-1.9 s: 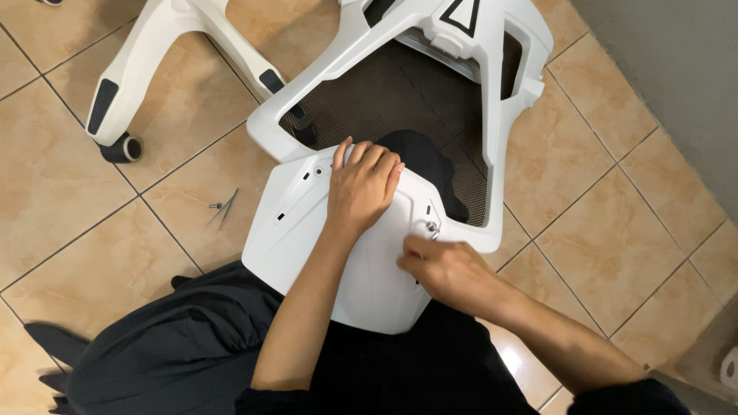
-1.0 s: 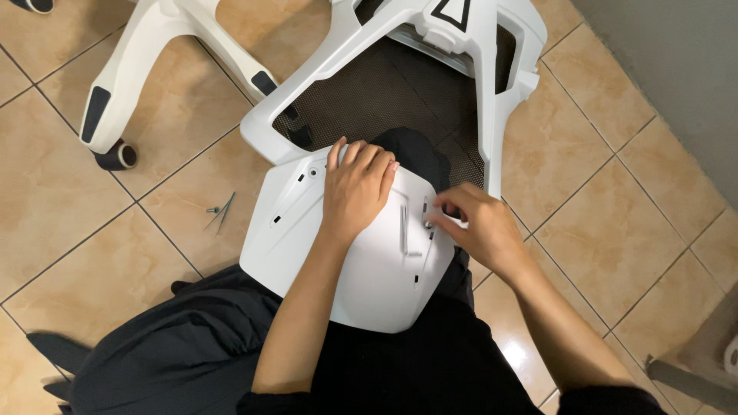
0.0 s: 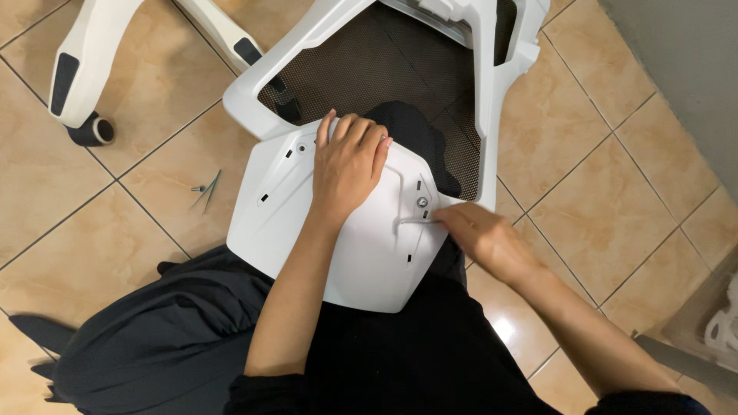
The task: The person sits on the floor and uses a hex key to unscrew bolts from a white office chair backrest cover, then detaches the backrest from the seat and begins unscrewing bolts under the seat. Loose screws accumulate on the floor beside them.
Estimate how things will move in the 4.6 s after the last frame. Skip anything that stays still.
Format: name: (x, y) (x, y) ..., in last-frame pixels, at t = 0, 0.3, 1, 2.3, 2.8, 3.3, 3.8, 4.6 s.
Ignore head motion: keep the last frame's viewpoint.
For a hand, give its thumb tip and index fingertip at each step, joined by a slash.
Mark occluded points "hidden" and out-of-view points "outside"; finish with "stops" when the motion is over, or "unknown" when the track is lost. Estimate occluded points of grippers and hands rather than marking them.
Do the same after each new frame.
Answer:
silver hex key: (420, 221) (445, 200) (451, 201) (452, 195) (455, 192) (443, 177) (429, 216) (447, 176)
left hand: (389, 140)/(382, 138) (388, 135)/(381, 135) (433, 203)/(430, 199) (431, 194)/(436, 188) (432, 198)/(436, 192) (425, 201)/(427, 200) (384, 139)/(383, 123) (384, 141)/(380, 125)
right hand: (454, 230)/(442, 216) (469, 205)/(469, 197) (473, 207)/(470, 202) (477, 194)/(475, 191) (478, 194)/(476, 188) (455, 155)/(453, 150) (400, 250)/(399, 242) (463, 156)/(461, 151)

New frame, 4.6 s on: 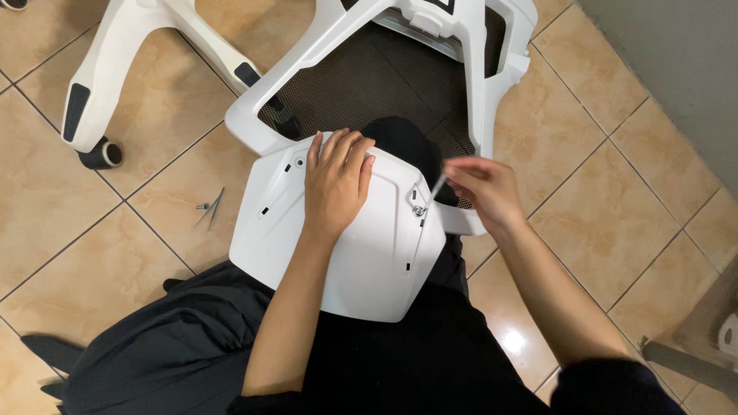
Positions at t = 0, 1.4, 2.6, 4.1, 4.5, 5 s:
silver hex key: (436, 189) (451, 212) (447, 210) (431, 208) (441, 220) (441, 208)
left hand: (373, 158)/(369, 143) (419, 216)/(422, 208) (422, 211)/(430, 200) (420, 216)/(424, 193) (428, 214)/(422, 209) (428, 209)/(424, 205)
right hand: (450, 170)/(449, 166) (437, 216)/(444, 197) (447, 228)/(438, 200) (449, 223)/(435, 212) (448, 239)/(437, 208) (438, 217)/(450, 202)

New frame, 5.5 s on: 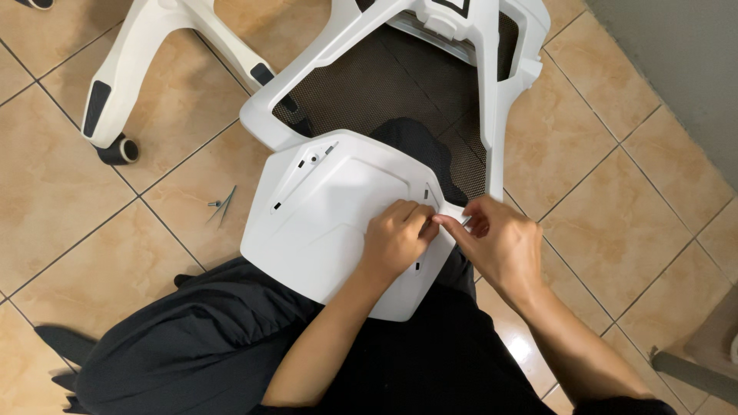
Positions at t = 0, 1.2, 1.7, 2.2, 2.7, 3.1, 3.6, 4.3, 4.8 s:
silver hex key: (464, 222) (444, 223) (441, 223) (447, 224) (439, 228) (431, 231) (453, 209) (429, 238) (445, 212)
left hand: (436, 221)/(429, 216) (418, 220)/(418, 213) (426, 226)/(426, 211) (429, 220)/(426, 220) (401, 216)/(397, 189) (389, 229)/(395, 221) (398, 220)/(398, 211) (398, 227)/(398, 212) (434, 222)/(427, 211)
right hand: (438, 219)/(468, 209) (453, 235)/(449, 223) (452, 231)/(451, 221) (459, 227)/(466, 231) (413, 204)/(413, 191) (417, 258)/(417, 245) (466, 207)/(464, 198) (424, 268)/(420, 257) (467, 210)/(460, 199)

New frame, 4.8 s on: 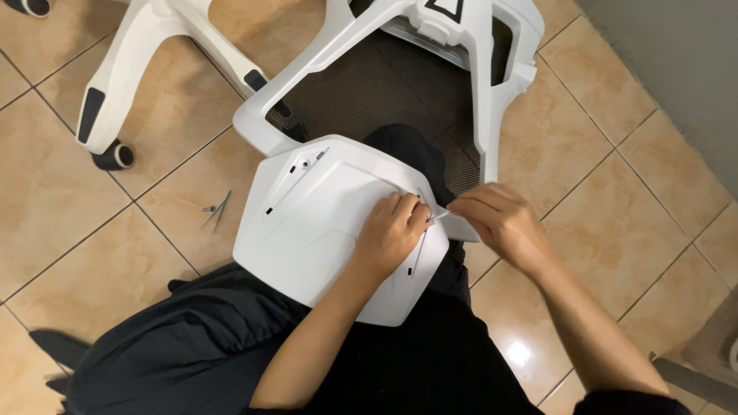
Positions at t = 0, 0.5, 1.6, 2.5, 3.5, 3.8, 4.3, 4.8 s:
white hexagonal chair cover panel: (338, 228) (338, 228) (338, 228) (338, 228) (331, 258) (275, 271) (163, 251) (182, 232)
silver hex key: (442, 214) (477, 172) (468, 176) (360, 228) (408, 176) (395, 213) (389, 188) (497, 144)
white mesh chair backrest: (412, 82) (412, 82) (412, 82) (412, 82) (412, 82) (412, 82) (404, 93) (465, 82)
left hand: (431, 224)/(423, 214) (436, 221)/(427, 218) (423, 215)/(420, 216) (189, 205)/(191, 208) (233, 275)/(221, 258) (146, 360)/(99, 340) (122, 397)/(135, 344) (149, 349)/(161, 299)
right hand: (463, 213)/(456, 202) (474, 182)/(467, 186) (467, 190)/(457, 197) (373, 235)/(374, 233) (390, 212)/(411, 207) (427, 193)/(373, 201) (365, 243)/(394, 192) (481, 214)/(503, 161)

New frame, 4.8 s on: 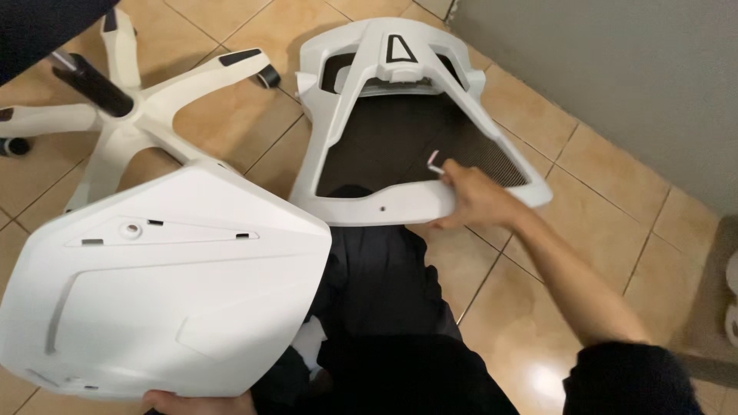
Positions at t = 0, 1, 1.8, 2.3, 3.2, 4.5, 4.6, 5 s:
white hexagonal chair cover panel: (167, 288) (451, 152) (490, 166) (543, 228) (507, 263) hidden hidden hidden
silver hex key: (435, 166) hidden (536, 199) (588, 266) (574, 286) outside outside outside
white mesh chair backrest: (406, 121) (442, 70) (447, 90) (453, 97) (463, 112) stops
office chair with black seat, white armrests and wheeled base: (121, 104) (121, 104) (121, 104) (121, 104) (121, 104) outside outside outside
left hand: (137, 396)/(149, 353) (398, 162)/(396, 165) (463, 169)/(455, 174) (463, 216)/(471, 197) (460, 242)/(460, 225) (164, 17)/outside (159, 6)/outside (63, 35)/outside
right hand: (434, 228)/(444, 180) (525, 212)/(524, 188) (527, 195)/(516, 205) (571, 257)/(567, 249) (542, 285)/(565, 297) outside outside outside

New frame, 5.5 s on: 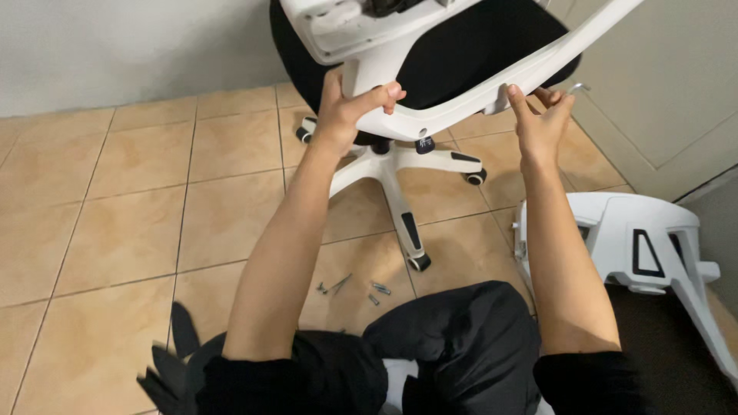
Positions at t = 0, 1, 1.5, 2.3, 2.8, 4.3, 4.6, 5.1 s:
silver hex key: (575, 89) (455, 150) (364, 174) (354, 171) (368, 168) (392, 158) (365, 165) (374, 178)
office chair with black seat, white armrests and wheeled base: (432, 58) (363, 64) (395, 63) (386, 55) (390, 54) stops
left hand: (395, 93)/(397, 83) (176, 126)/(214, 103) (300, 121)/(295, 105) (305, 107)/(294, 112) (307, 109)/(295, 115) (310, 119)/(299, 123) stops
right hand: (510, 82)/(549, 88) (459, 162)/(447, 168) (376, 190)/(372, 185) (356, 182)/(349, 185) (378, 175)/(369, 177) (400, 150)/(411, 133) (330, 186)/(332, 174) (389, 193)/(393, 182)

